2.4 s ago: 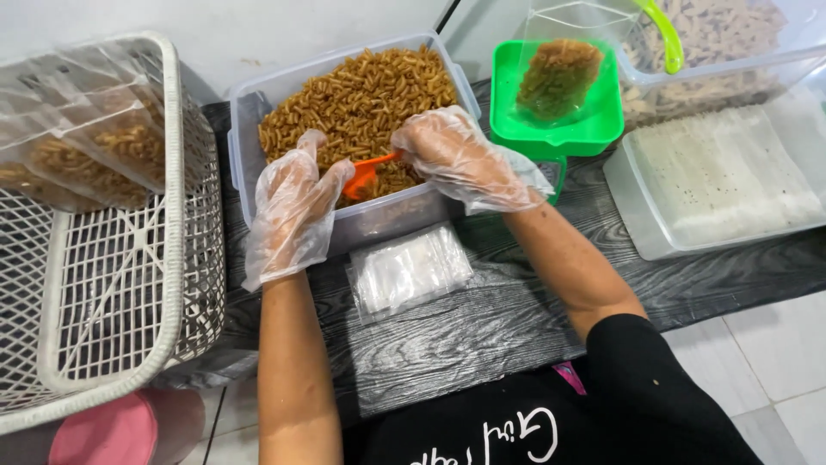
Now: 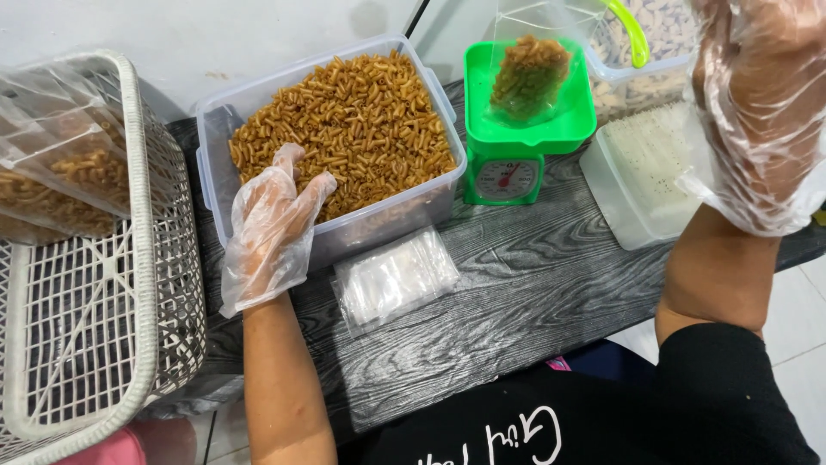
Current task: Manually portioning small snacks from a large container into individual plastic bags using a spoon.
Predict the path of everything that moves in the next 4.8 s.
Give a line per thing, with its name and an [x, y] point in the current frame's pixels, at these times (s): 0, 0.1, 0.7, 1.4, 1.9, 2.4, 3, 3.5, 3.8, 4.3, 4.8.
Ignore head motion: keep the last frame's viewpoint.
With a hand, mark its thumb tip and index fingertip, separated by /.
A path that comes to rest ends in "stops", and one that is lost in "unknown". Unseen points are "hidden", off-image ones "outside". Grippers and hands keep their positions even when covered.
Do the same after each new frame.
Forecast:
orange plastic spoon: hidden [651, 3] [347, 178] [350, 198] stops
left hand: [330, 182]/[297, 149] [328, 188]/[292, 145] [315, 164]/[274, 142] [324, 180]/[295, 150] [316, 182]/[285, 146] [319, 184]/[288, 147] [318, 176]/[295, 149] stops

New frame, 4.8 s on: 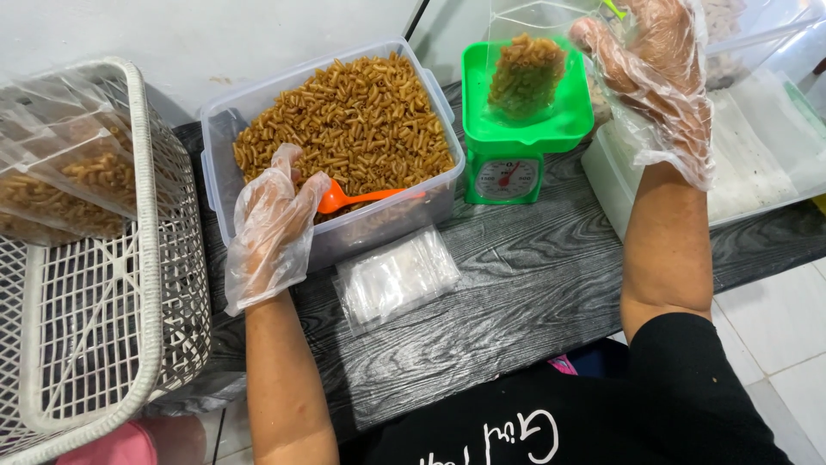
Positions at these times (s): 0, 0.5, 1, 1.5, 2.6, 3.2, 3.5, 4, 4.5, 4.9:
clear bag filled with snacks: [529, 63] [529, 63] [529, 63] [491, 102] [394, 306] [396, 306] [395, 306] [387, 318] [357, 345] [350, 349]
stack of empty clear bags: [396, 276] [396, 276] [396, 276] [396, 276] [396, 276] [396, 276] [396, 276] [396, 276] [393, 268] [447, 261]
left hand: [321, 179]/[299, 152] [320, 179]/[302, 152] [320, 181]/[294, 152] [305, 176]/[298, 150] [375, 300]/[378, 284] [375, 297]/[377, 290] [372, 298]/[377, 289] [358, 295]/[372, 298] [320, 304]/[335, 318] [307, 313]/[320, 329]
right hand: [587, 35]/[609, 29] [587, 32]/[607, 19] [569, 28]/outside [537, 46]/[537, 56] [402, 281]/[397, 276] [401, 279]/[401, 280] [401, 279]/[401, 282] [410, 282]/[394, 284] [364, 315]/[353, 298] [383, 315]/[377, 295]

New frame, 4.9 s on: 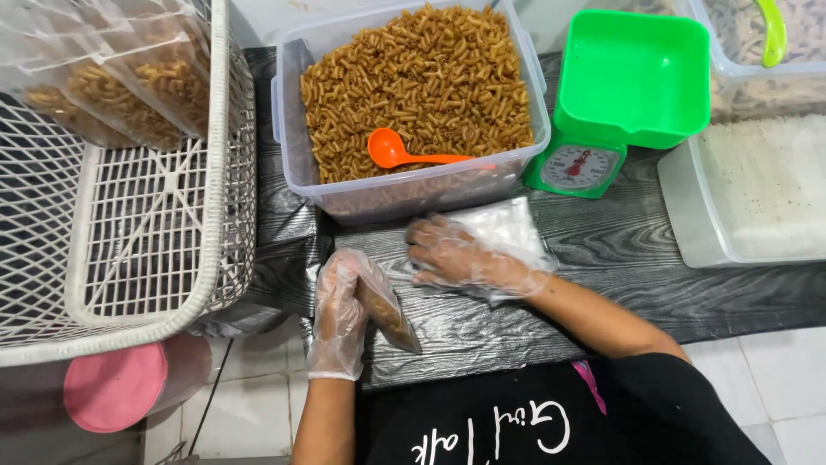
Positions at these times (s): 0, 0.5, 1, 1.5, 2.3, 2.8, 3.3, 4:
clear bag filled with snacks: [386, 307] [404, 290] [420, 292] [424, 241] [426, 234] [433, 230] [142, 121] [74, 124]
stack of empty clear bags: [490, 240] [617, 243] [608, 237] stops
left hand: [353, 263]/[363, 281] [375, 246]/[381, 255] [409, 229]/[421, 253] [431, 240]/[431, 213] [449, 254]/[437, 238] [447, 257]/[430, 235] [10, 280]/[26, 188] [94, 173]/[67, 153]
right hand: [414, 281]/[412, 260] [532, 257]/[539, 247] [464, 252]/[446, 224] [426, 229]/[438, 223] [437, 252]/[438, 229] [437, 254]/[443, 240] [164, 135]/[197, 95] [23, 92]/[21, 96]

